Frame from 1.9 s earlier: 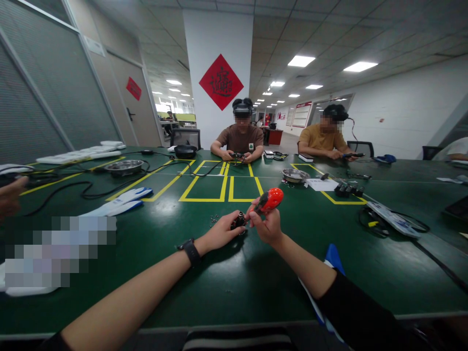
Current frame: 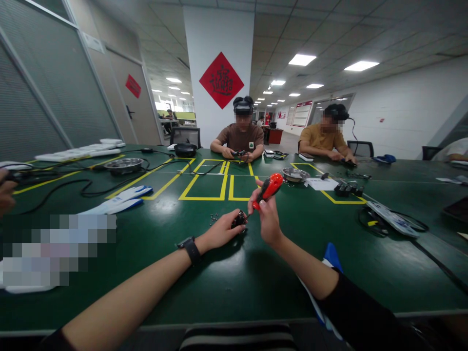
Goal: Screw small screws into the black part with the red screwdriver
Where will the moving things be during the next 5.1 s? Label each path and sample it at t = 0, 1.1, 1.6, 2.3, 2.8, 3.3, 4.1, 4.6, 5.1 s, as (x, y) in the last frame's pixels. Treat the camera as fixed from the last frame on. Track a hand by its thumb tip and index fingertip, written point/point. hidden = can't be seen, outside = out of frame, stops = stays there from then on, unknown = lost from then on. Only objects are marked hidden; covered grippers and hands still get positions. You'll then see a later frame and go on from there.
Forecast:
right hand: (260, 199)/(258, 186) (254, 199)/(259, 193) (249, 200)/(252, 197) (256, 197)/(255, 195) (256, 198)/(255, 196) (256, 199)/(255, 196) (252, 204)/(251, 200) (254, 204)/(253, 200) (251, 208)/(250, 203)

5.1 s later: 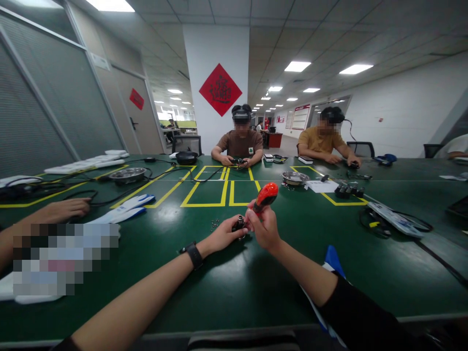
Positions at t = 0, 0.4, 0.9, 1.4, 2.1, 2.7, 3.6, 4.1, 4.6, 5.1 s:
right hand: (249, 213)/(249, 208) (249, 206)/(252, 202) (248, 208)/(249, 200) (243, 212)/(253, 200) (243, 206)/(246, 204) (251, 206)/(246, 200) (254, 204)/(251, 196) (253, 206)/(251, 200) (254, 204)/(251, 196) (253, 204)/(252, 195)

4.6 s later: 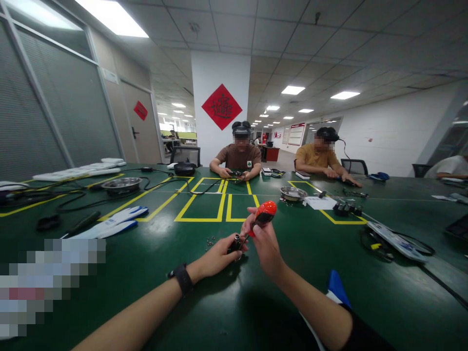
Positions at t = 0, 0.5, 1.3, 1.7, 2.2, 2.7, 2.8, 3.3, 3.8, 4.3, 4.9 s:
red and black screwdriver: (261, 217) (261, 218) (261, 221) (258, 221) (262, 218) (261, 221) (267, 227) (263, 218) stops
right hand: (254, 225)/(252, 215) (253, 224)/(252, 214) (246, 229)/(251, 222) (246, 229)/(251, 218) (250, 225)/(251, 216) (249, 226)/(252, 220) (247, 227)/(252, 224) (254, 224)/(253, 213) (245, 231)/(246, 230) (248, 229)/(249, 229) (247, 228)/(249, 223)

